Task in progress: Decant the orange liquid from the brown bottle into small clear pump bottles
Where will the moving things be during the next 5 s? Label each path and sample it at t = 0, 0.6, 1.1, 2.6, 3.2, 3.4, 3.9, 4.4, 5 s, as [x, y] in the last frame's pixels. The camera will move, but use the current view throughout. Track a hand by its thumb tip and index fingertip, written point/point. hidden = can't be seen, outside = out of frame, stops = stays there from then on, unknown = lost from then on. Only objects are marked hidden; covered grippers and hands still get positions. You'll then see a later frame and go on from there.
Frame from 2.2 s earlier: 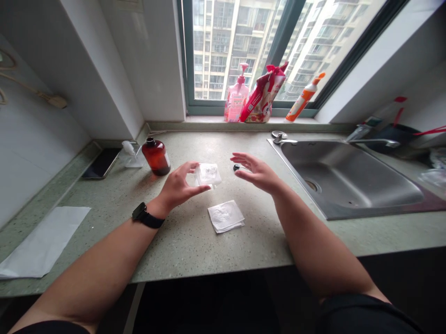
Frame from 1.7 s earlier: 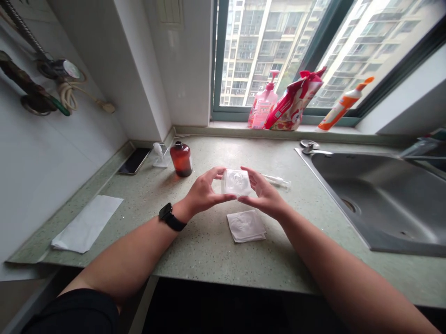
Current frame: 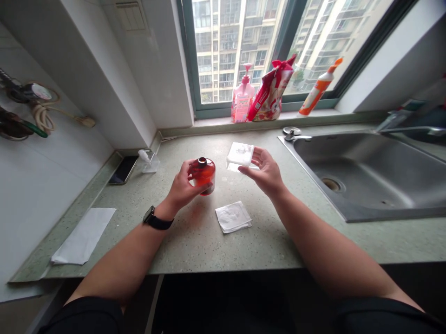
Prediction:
brown bottle: [204, 176] [213, 181] stops
left hand: [212, 185]/[200, 163] [223, 196]/[212, 172] stops
right hand: [237, 168]/[246, 149] [237, 172]/[246, 148] [237, 176]/[240, 152] [244, 175]/[236, 154] stops

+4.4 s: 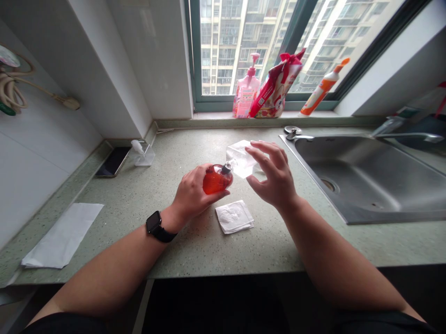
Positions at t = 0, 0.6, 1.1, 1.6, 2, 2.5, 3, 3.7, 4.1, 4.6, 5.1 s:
right hand: [252, 171]/[244, 148] [252, 171]/[245, 148] [252, 171]/[244, 147] [252, 171]/[245, 147] [252, 171]/[244, 148] [251, 174]/[243, 148] [246, 176]/[244, 149] [241, 177]/[244, 149] stops

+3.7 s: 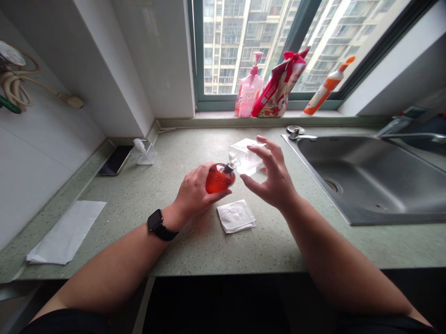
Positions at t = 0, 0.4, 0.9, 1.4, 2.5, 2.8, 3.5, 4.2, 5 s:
right hand: [243, 177]/[246, 148] [243, 177]/[246, 148] [244, 178]/[246, 148] [243, 177]/[246, 148] [243, 176]/[246, 146] [243, 176]/[247, 145] [242, 177]/[257, 139] [242, 177]/[265, 135] [242, 177]/[263, 136]

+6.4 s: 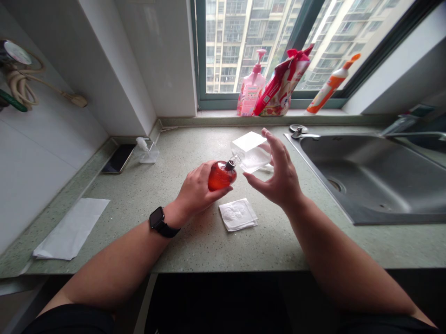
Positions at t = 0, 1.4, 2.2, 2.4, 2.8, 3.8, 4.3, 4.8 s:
right hand: [244, 175]/[268, 135] [245, 175]/[270, 135] [244, 175]/[277, 132] [245, 175]/[275, 133] [245, 174]/[271, 134] [245, 175]/[274, 136] [246, 174]/[272, 136] [246, 174]/[270, 135]

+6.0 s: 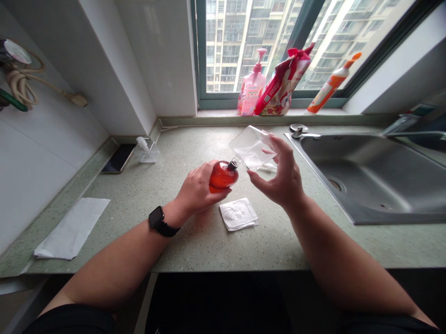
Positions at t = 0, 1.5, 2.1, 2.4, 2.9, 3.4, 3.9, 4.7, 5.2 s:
clear square bottle: [252, 148] [250, 149] [251, 149] [249, 149] [239, 151] [234, 151] [232, 152] [236, 163] [230, 156]
left hand: [228, 190]/[221, 164] [229, 191]/[220, 165] [233, 195]/[222, 168] [231, 195]/[220, 169] [229, 196]/[216, 172] [228, 196]/[214, 173] [228, 197]/[213, 173] [228, 202]/[218, 176] [228, 200]/[215, 174]
right hand: [247, 174]/[272, 137] [249, 172]/[269, 136] [250, 174]/[269, 138] [249, 173]/[265, 136] [244, 173]/[249, 134] [242, 172]/[239, 135] [242, 174]/[236, 138] [245, 188]/[249, 163] [241, 178]/[232, 146]

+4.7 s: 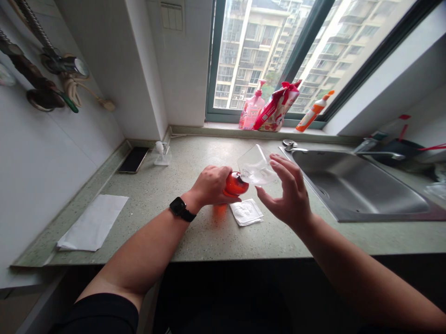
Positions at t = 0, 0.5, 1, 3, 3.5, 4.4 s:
clear square bottle: [256, 165] [251, 160] [242, 157] [238, 156] stops
right hand: [259, 186]/[272, 164] [256, 178]/[258, 152] [251, 174]/[248, 147] [246, 173]/[237, 148] stops

